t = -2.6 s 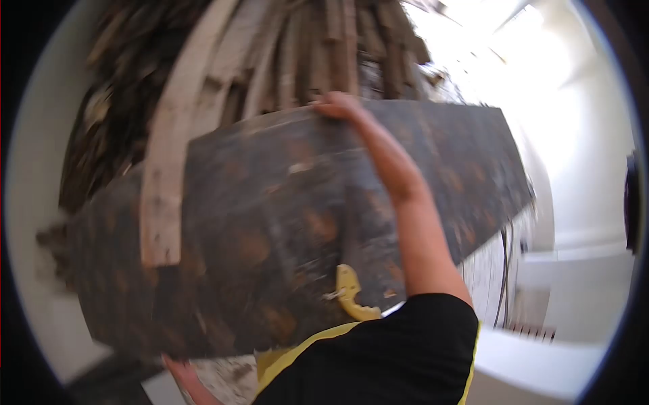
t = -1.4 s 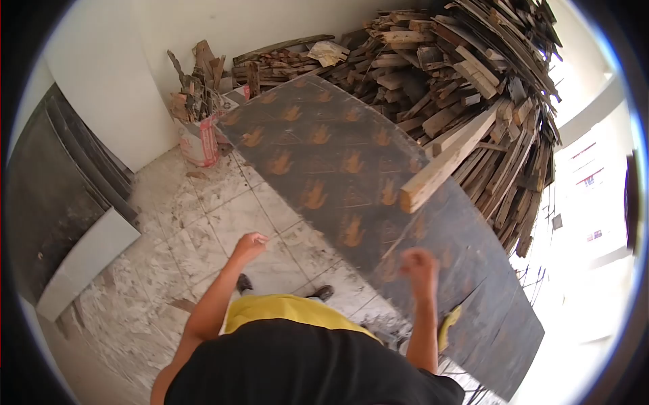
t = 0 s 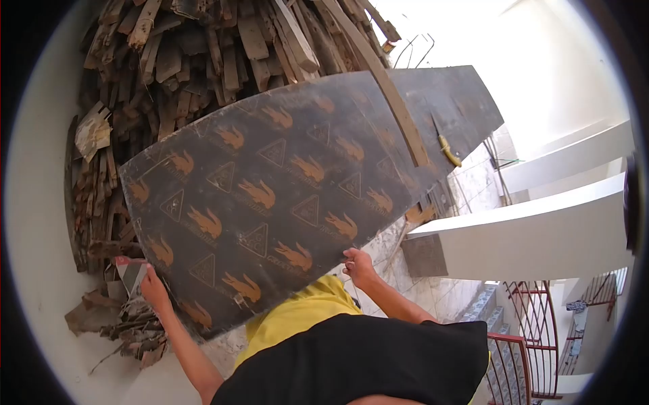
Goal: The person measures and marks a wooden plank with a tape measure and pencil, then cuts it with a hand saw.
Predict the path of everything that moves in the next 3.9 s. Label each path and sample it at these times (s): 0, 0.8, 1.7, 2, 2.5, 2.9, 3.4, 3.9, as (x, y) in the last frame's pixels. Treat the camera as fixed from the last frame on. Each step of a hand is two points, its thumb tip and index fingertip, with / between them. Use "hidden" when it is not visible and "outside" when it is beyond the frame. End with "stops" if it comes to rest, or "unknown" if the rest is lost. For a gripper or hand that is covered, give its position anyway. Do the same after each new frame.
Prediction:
dark printed plywood sheet: (314, 172) (302, 132) (289, 139) stops
green tape measure: hidden hidden (200, 240) (161, 241) (187, 285) (213, 281) (192, 276) (139, 278)
yellow pencil: hidden hidden (199, 277) (178, 260) (266, 240) (218, 264) hidden hidden
left hand: (146, 265)/(155, 274) (116, 181)/(121, 197) (194, 237)/(208, 238) (143, 237)/(164, 224) (176, 271)/(190, 274) (204, 271)/(206, 256) (199, 282)/(188, 253) (141, 281)/(142, 278)
right hand: (346, 253)/(348, 253) (307, 225)/(308, 233) (207, 239)/(215, 228) (191, 272)/(194, 269) (248, 242)/(244, 233) (214, 267)/(213, 266) (197, 279)/(193, 267) (235, 239)/(234, 234)

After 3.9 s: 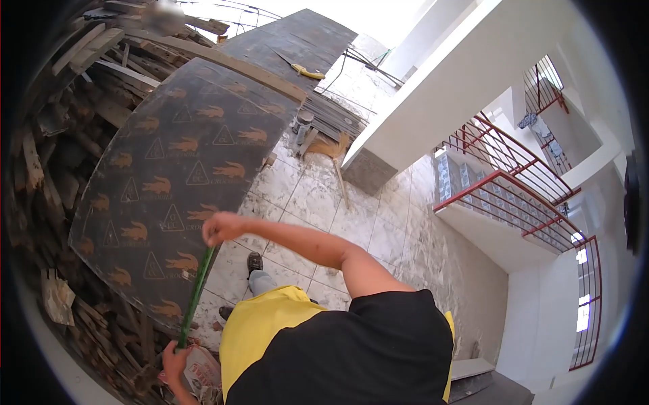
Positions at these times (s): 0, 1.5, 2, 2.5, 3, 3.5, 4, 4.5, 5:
yellow pencil: hidden hidden hidden hidden (271, 223) (284, 169) (257, 162) stops
right hand: (212, 245)/(208, 243) (248, 170)/(247, 172) (250, 172)/(249, 170) (250, 171)/(248, 171) (261, 213)/(257, 211) (282, 166)/(280, 167) (250, 162)/(253, 163) stops

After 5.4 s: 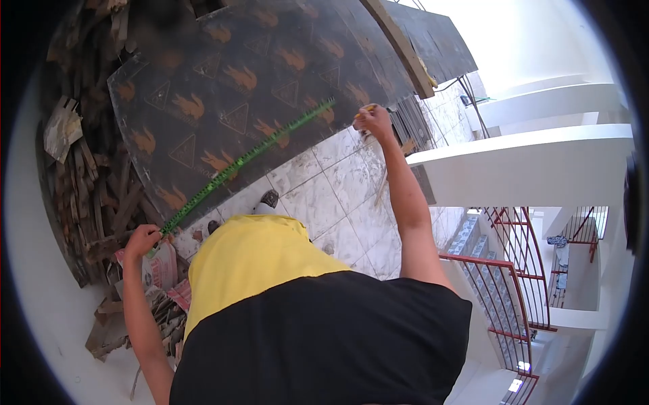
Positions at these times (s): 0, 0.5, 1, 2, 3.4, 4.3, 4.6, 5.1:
green tape measure: (151, 246) (101, 139) (100, 112) (101, 108) (102, 112) (213, 213) (286, 203) hidden
yellow pencil: (367, 109) (347, 85) (325, 35) outside outside (247, 196) hidden hidden
left hand: (159, 235)/(155, 239) (107, 128)/(106, 130) (107, 103)/(108, 105) (107, 104)/(106, 105) (108, 106)/(108, 105) (207, 190)/(216, 186) (279, 195)/(288, 193) (347, 246)/(341, 244)
right hand: (357, 112)/(359, 115) (350, 81)/(347, 83) (323, 31)/(321, 34) outside/(286, 1) outside (230, 215)/(234, 185) (279, 217)/(280, 187) (335, 236)/(331, 231)

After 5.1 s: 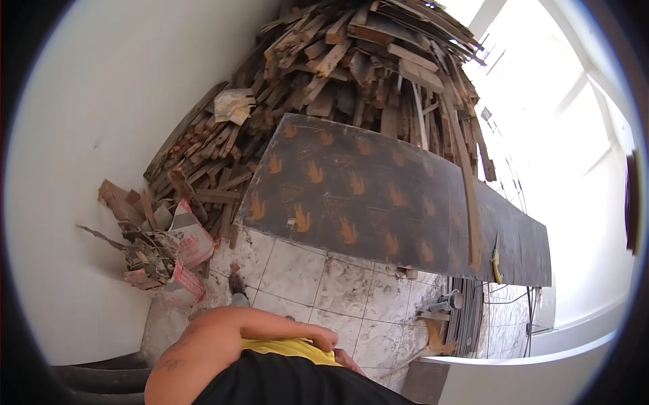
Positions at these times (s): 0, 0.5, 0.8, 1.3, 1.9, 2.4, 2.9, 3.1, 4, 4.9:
green tape measure: hidden hidden hidden (301, 324) (267, 291) (249, 266) (232, 240) (217, 209) hidden hidden
yellow pencil: hidden hidden hidden (307, 315) hidden hidden hidden hidden outside hidden
left hand: (325, 352)/(322, 349) (336, 351)/(334, 346) (324, 357)/(326, 352) (292, 333)/(291, 327) (263, 286)/(266, 285) (255, 265)/(259, 265) (226, 237)/(229, 236) (210, 200)/(213, 204) (146, 2)/outside (144, 2)/outside
right hand: (324, 348)/(324, 344) (325, 344)/(322, 337) (319, 345)/(318, 338) (293, 329)/(302, 313) (254, 294)/(267, 280) (249, 271)/(260, 260) (240, 261)/(251, 264) (238, 253)/(234, 257) (249, 61)/(248, 65) (264, 57)/(271, 47)

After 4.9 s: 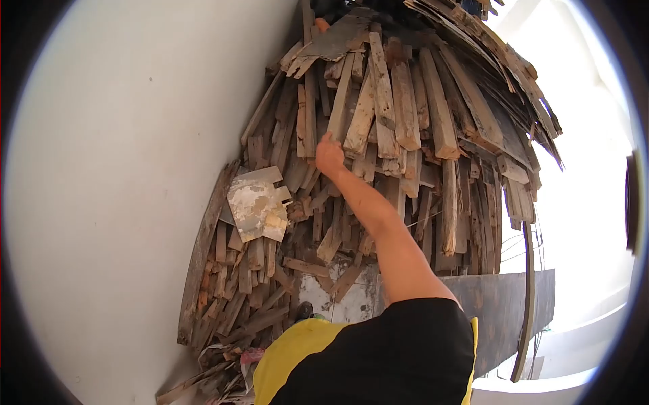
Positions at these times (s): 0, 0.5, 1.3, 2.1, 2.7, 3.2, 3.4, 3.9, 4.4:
narrow rough timber piece: (341, 97) (332, 73) (322, 49) (343, 91) (340, 106) stops
short wide wooden plank: (405, 103) (405, 103) (405, 103) (405, 103) (406, 103) (431, 106) (431, 123) (416, 126) (455, 296)
right hand: (321, 157)/(331, 134) (302, 114)/(309, 108) (289, 58)/(290, 69) (328, 116)/(332, 122) (399, 133)/(414, 129) (451, 135)/(428, 129) (462, 168)/(437, 157) (424, 162)/(414, 163) (441, 376)/(428, 348)

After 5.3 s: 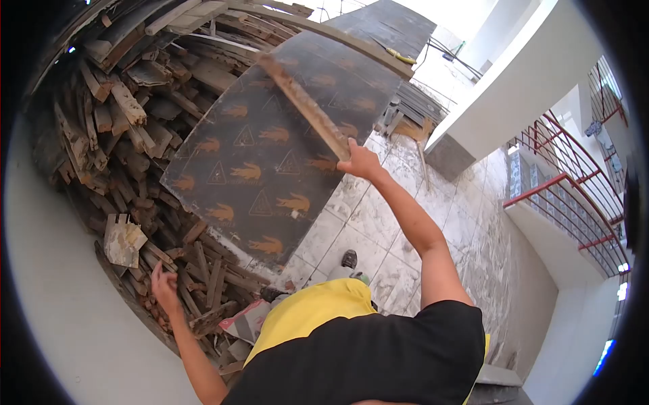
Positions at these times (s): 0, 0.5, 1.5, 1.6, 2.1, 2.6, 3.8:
yellow pencil: (182, 280) (353, 187) (384, 155) (384, 152) (383, 136) (375, 137) (374, 133)
short wide wooden plank: (306, 106) (333, 118) (313, 102) (314, 100) (325, 105) (334, 97) (324, 91)
left hand: (161, 272)/(160, 261) (345, 181)/(341, 178) (317, 112)/(289, 101) (318, 107)/(289, 99) (321, 101)/(292, 94) (319, 98)/(290, 94) (321, 98)/(287, 98)
right hand: (342, 167)/(352, 141) (360, 183)/(359, 164) (383, 152)/(380, 154) (383, 146)/(376, 147) (380, 138)/(373, 139) (371, 138)/(367, 142) (369, 132)/(368, 142)

